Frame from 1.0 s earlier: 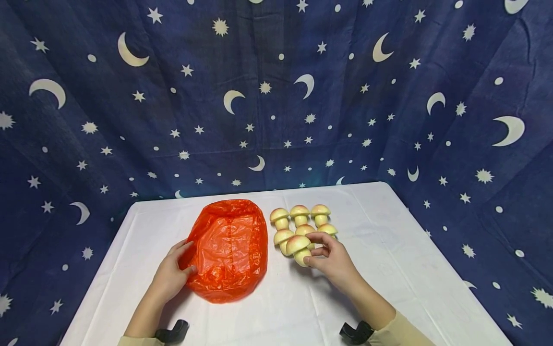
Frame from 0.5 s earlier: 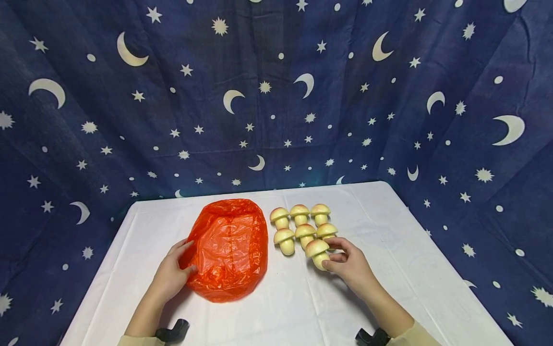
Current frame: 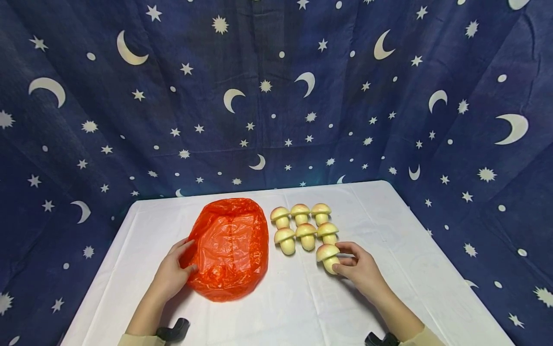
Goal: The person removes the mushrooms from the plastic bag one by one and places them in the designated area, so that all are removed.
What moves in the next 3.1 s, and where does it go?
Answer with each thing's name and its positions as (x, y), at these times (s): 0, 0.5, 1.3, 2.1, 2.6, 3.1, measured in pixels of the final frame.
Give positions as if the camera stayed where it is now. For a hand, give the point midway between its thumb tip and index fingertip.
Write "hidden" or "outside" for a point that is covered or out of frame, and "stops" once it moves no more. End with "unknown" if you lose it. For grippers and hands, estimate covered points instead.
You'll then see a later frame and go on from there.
right hand: (335, 257) (341, 260) (347, 261) (354, 253) (361, 236) unknown

